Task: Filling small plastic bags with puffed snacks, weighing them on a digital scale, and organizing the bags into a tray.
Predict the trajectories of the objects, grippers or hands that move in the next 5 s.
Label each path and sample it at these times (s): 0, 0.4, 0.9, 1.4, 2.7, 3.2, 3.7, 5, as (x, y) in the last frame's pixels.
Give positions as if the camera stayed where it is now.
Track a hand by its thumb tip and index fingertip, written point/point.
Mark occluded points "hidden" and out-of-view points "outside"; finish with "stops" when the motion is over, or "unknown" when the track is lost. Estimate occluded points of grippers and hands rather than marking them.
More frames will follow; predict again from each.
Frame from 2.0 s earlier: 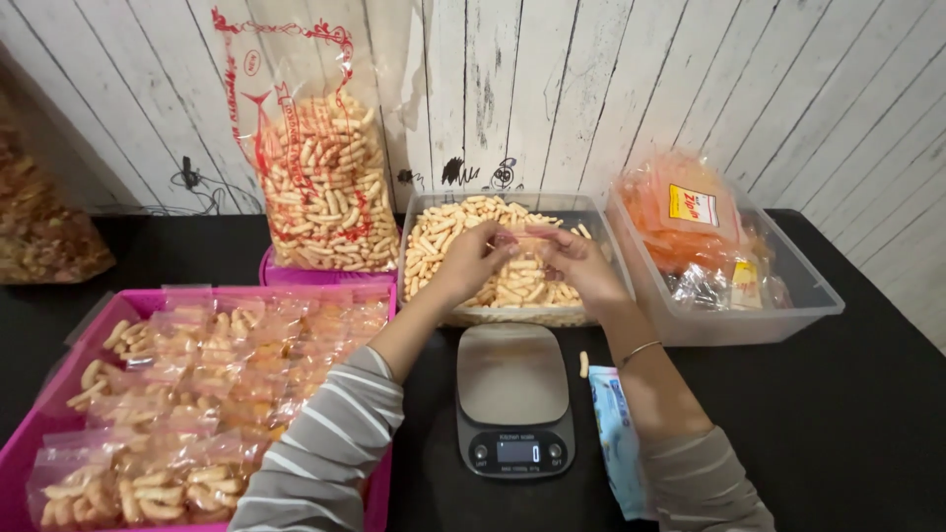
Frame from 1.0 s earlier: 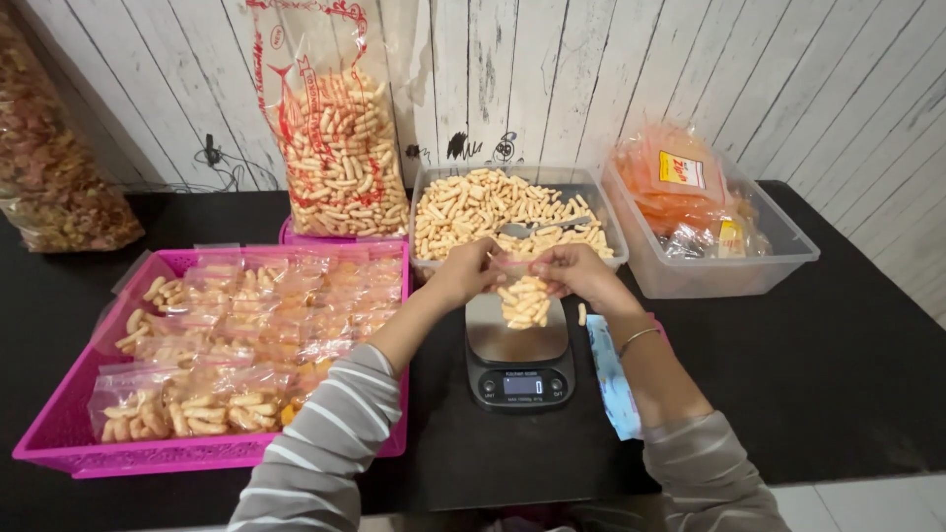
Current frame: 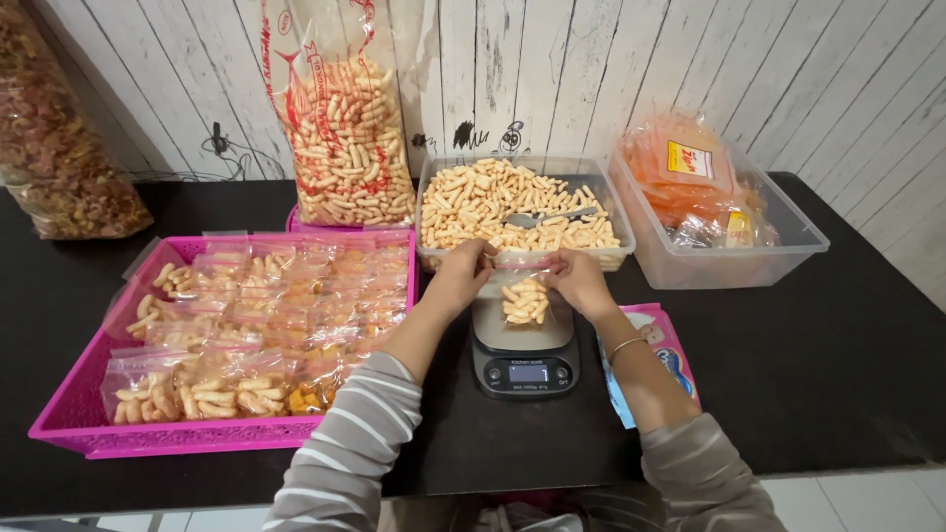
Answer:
small zip bag filled with puffed snacks: (523, 294) (524, 298) (524, 298) (521, 294) (466, 230) (276, 233) (64, 335) hidden
left hand: (491, 276)/(495, 256) (487, 261)/(488, 244) (489, 260)/(489, 247) (510, 272)/(503, 245) (447, 207)/(448, 201) (233, 211)/(236, 210) outside (155, 346)/(108, 317)
right hand: (540, 278)/(541, 262) (569, 255)/(574, 250) (570, 259)/(574, 256) (534, 260)/(536, 257) (490, 208)/(492, 199) (382, 251)/(378, 237) (315, 302)/(307, 291) (221, 397)/(209, 381)

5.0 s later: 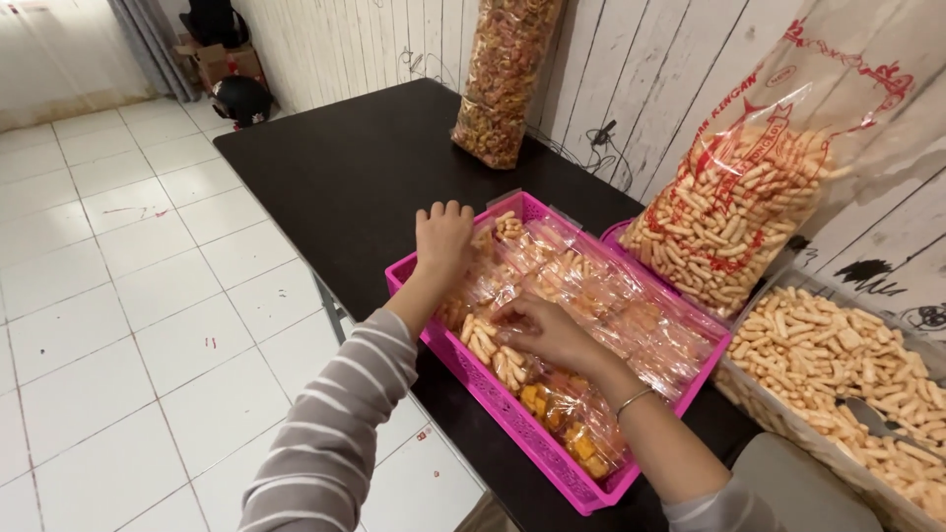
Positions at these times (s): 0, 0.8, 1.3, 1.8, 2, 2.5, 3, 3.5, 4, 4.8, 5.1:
left hand: (467, 258)/(462, 221) (454, 228)/(460, 214) (472, 247)/(471, 229) (483, 238)/(480, 229) (489, 237)/(484, 231) (482, 208)/(480, 201) (486, 252)/(475, 234) (493, 247)/(480, 221) (485, 242)/(481, 225) (659, 259)/(644, 254) (868, 357)/(842, 349)
right hand: (495, 344)/(494, 324) (496, 347)/(495, 326) (496, 350)/(496, 327) (500, 346)/(499, 326) (500, 346)/(499, 326) (501, 346)/(500, 326) (503, 350)/(499, 327) (502, 347)/(500, 326) (504, 347)/(501, 325) (660, 328)/(658, 314) (862, 403)/(868, 397)

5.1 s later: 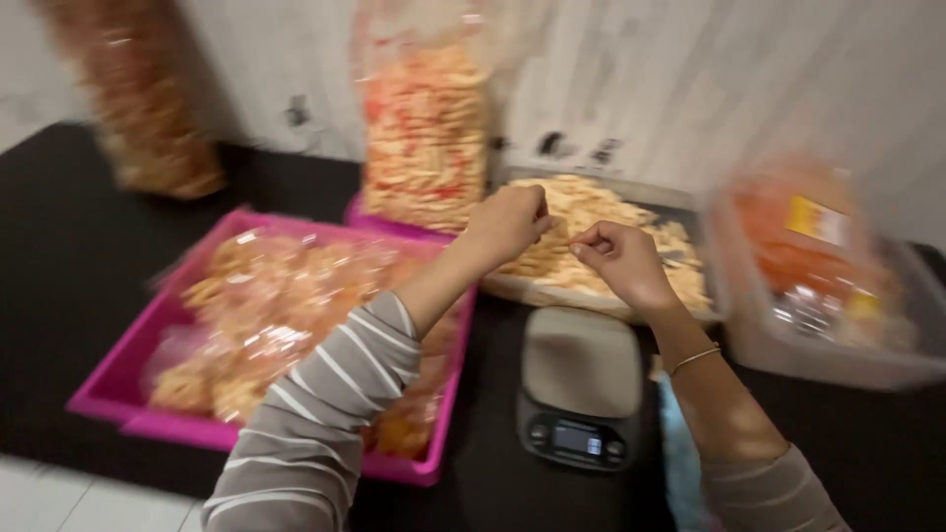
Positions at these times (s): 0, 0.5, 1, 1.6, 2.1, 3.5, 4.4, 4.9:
small clear zip bag: hidden hidden hidden (831, 286) (842, 284) (638, 219) (585, 207) (607, 221)
left hand: (551, 217)/(537, 219) (752, 272)/(756, 254) (778, 233)/(785, 223) (819, 289)/(847, 253) (863, 262)/(842, 270) (606, 204)/(608, 203) (604, 226)/(591, 222) (621, 228)/(608, 234)
right hand: (572, 249)/(574, 242) (810, 280)/(823, 275) (827, 285)/(846, 274) (847, 261)/(843, 256) (862, 257)/(841, 246) (677, 212)/(689, 196) (592, 234)/(597, 211) (620, 224)/(602, 222)

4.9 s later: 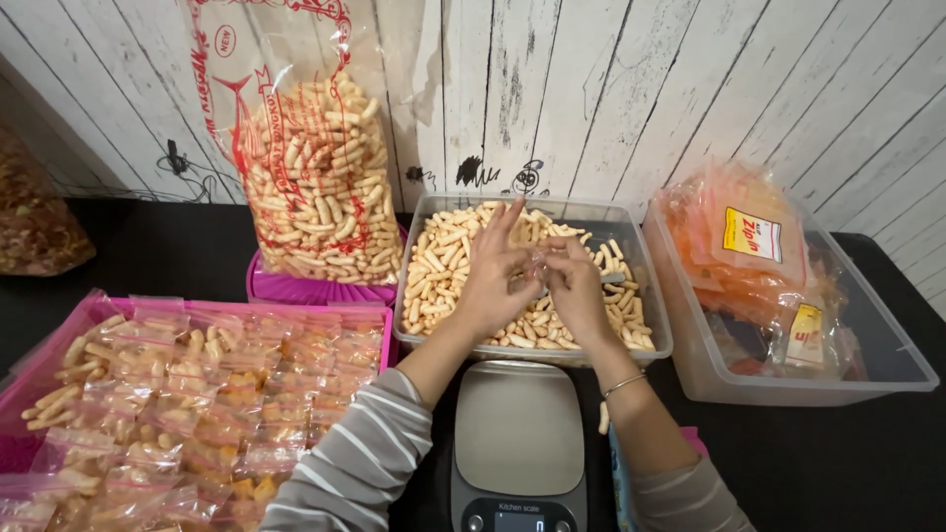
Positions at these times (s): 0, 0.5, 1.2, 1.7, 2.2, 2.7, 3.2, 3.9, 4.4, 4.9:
small clear zip bag: (532, 263) (530, 258) (539, 280) (533, 264) (525, 253) (521, 254) (524, 255) (517, 252) (519, 256) (521, 258)
metal spoon: (559, 281) (559, 281) (559, 281) (559, 281) (561, 285) (575, 268) (626, 275) (582, 281) (610, 250) (565, 243)
left hand: (545, 275)/(533, 281) (536, 264)/(498, 206) (554, 319)/(551, 240) (543, 295)/(543, 244) (531, 274)/(524, 231) (533, 279)/(520, 231) (540, 277)/(526, 233) (529, 269)/(520, 229) (536, 280)/(521, 237) (541, 276)/(521, 238)
right hand: (548, 262)/(529, 262) (542, 280)/(543, 241) (550, 274)/(539, 258) (544, 266)/(532, 251) (610, 294)/(593, 278) (591, 262)/(605, 255) (644, 230)/(637, 237) (615, 258)/(609, 253) (675, 235)/(671, 228) (608, 230)/(606, 220)

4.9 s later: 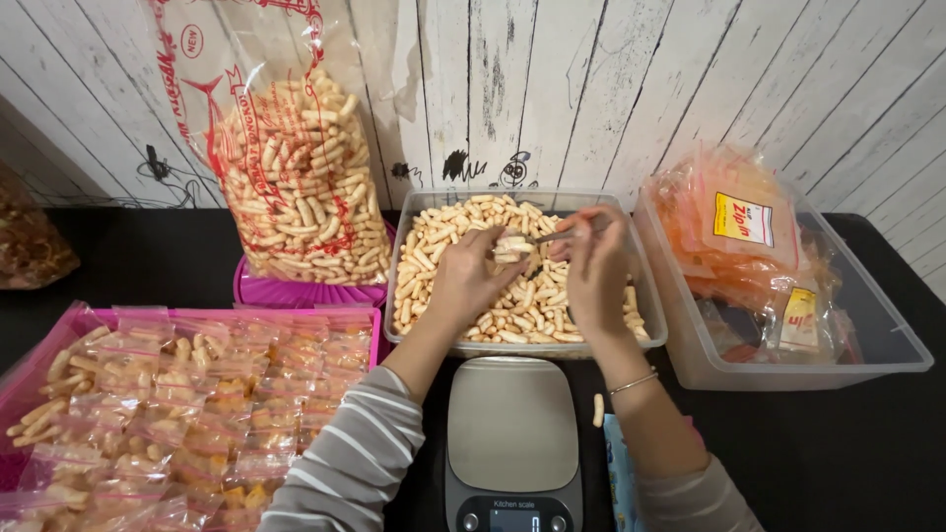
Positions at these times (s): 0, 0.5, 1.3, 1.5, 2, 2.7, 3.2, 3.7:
small clear zip bag: (508, 254) (493, 233) (480, 230) (480, 230) (482, 230) (505, 244) (499, 233) (483, 224)
metal spoon: (550, 238) (593, 231) (544, 277) (543, 276) (545, 275) (588, 220) (593, 217) (552, 264)
left hand: (529, 271)/(507, 234) (516, 247)/(489, 207) (494, 231)/(480, 208) (496, 232)/(478, 206) (501, 235)/(481, 207) (533, 262)/(506, 220) (521, 248)/(497, 213) (484, 231)/(477, 204)
right hand: (592, 223)/(590, 213) (635, 218)/(631, 206) (589, 250)/(587, 246) (586, 253)/(584, 246) (588, 255)/(589, 245) (657, 203)/(659, 198) (643, 217)/(652, 203) (579, 239)/(573, 242)

